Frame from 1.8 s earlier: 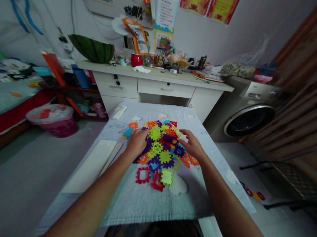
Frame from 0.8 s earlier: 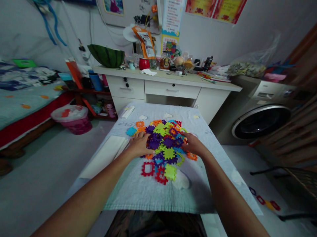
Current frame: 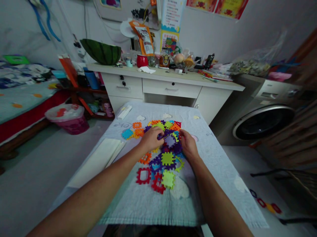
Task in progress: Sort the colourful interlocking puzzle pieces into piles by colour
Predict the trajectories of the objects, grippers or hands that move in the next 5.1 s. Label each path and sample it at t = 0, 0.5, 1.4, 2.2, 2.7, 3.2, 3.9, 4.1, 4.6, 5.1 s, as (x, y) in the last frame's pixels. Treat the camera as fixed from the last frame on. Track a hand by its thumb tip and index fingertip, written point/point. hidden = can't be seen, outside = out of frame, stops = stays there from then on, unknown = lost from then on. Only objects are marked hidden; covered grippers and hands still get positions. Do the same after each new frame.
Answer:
purple square piece: hidden hidden (137, 129) (141, 135) (143, 133) (146, 130) (139, 129) (142, 130) (147, 130) (150, 126)
left hand: (163, 140)/(164, 138) (154, 143)/(155, 127) (142, 133)/(140, 128) (139, 139)/(137, 124) (152, 137)/(156, 133) (145, 126)/(142, 125) (140, 135)/(135, 127) (144, 137)/(142, 127) (149, 128)/(149, 128) (150, 131)/(150, 126)
right hand: (182, 136)/(178, 131) (189, 136)/(187, 133) (188, 138)/(184, 136) stops

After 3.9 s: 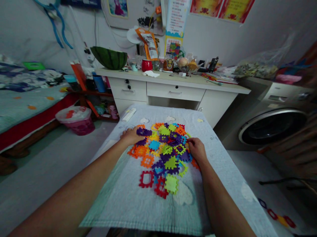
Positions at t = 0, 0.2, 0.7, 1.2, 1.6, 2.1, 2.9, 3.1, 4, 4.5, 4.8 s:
purple square piece: (144, 132) (146, 133) (151, 133) (154, 129) (148, 127) (138, 141) (138, 141) (138, 141) (138, 141) hidden hidden
purple frame piece: hidden hidden hidden hidden (145, 120) (137, 128) (135, 134) stops
orange square piece: (148, 161) (148, 161) (148, 161) (148, 161) (148, 161) (148, 161) (150, 159) (152, 156) (164, 141) (161, 150) (161, 150)
left hand: (144, 138)/(138, 129) (148, 140)/(146, 130) (153, 130)/(152, 130) (154, 134)/(154, 129) (144, 127)/(145, 122) (135, 139)/(140, 128) (141, 161)/(147, 144) (145, 158)/(148, 139) (170, 144)/(165, 135) (153, 147)/(153, 137) (154, 146)/(154, 135)

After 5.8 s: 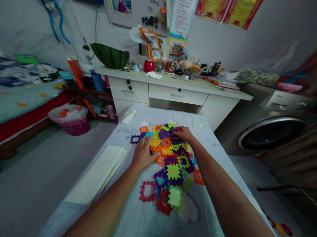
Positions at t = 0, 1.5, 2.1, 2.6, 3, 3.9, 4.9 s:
pile of colourful puzzle pieces: (170, 152) (166, 153) (167, 155) (166, 160) (166, 163) (166, 159) (168, 160)
left hand: (158, 151)/(153, 136) (155, 148)/(144, 133) (157, 154)/(151, 133) (154, 152)/(153, 135) (152, 155)/(156, 141) (132, 144)/(138, 133) (152, 185)/(152, 149)
right hand: (173, 132)/(177, 129) (158, 128)/(165, 125) (160, 135)/(162, 130) (168, 148)/(166, 143) (177, 174)/(178, 151) (186, 158)/(189, 146) (186, 164)/(193, 152)

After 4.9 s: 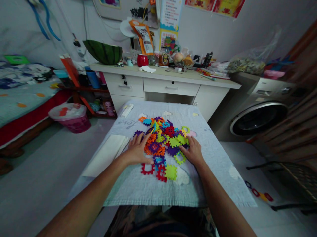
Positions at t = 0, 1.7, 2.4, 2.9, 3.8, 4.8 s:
red square frame piece: (148, 168) (156, 160) (156, 161) (156, 161) hidden hidden
left hand: (151, 162)/(150, 135) (157, 152)/(152, 130) (156, 150)/(155, 132) (155, 148)/(151, 135) (154, 142)/(148, 129) (150, 119)/(148, 120)

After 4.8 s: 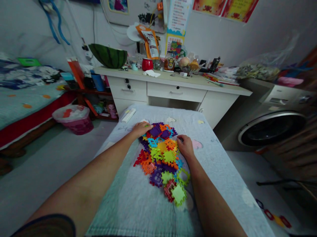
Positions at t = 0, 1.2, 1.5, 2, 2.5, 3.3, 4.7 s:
pile of colourful puzzle pieces: (161, 151) (163, 154) (165, 152) (167, 156) (166, 155) (162, 151) (160, 146)
light green square piece: (178, 194) (178, 194) (178, 194) (178, 194) (178, 194) (164, 182) hidden
left hand: (152, 127)/(150, 127) (155, 188)/(155, 149) (159, 173)/(155, 142) (162, 161)/(154, 134) (156, 175)/(151, 141) (157, 175)/(155, 146) (154, 162)/(151, 145)

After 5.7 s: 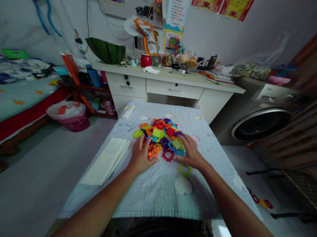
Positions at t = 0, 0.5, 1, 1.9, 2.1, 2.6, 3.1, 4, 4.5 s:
left hand: (157, 158)/(152, 138) (156, 157)/(155, 141) (155, 158)/(158, 142) (158, 162)/(155, 141) (160, 172)/(159, 144) (162, 167)/(163, 146) (162, 164)/(162, 143) (148, 128)/(142, 124) (147, 126)/(145, 123)
right hand: (173, 157)/(177, 138) (176, 158)/(173, 149) (167, 136)/(166, 135) (181, 167)/(178, 151) (177, 160)/(173, 148) (166, 140)/(165, 128) (185, 134)/(184, 132) (185, 137)/(183, 134) (177, 138)/(175, 136)

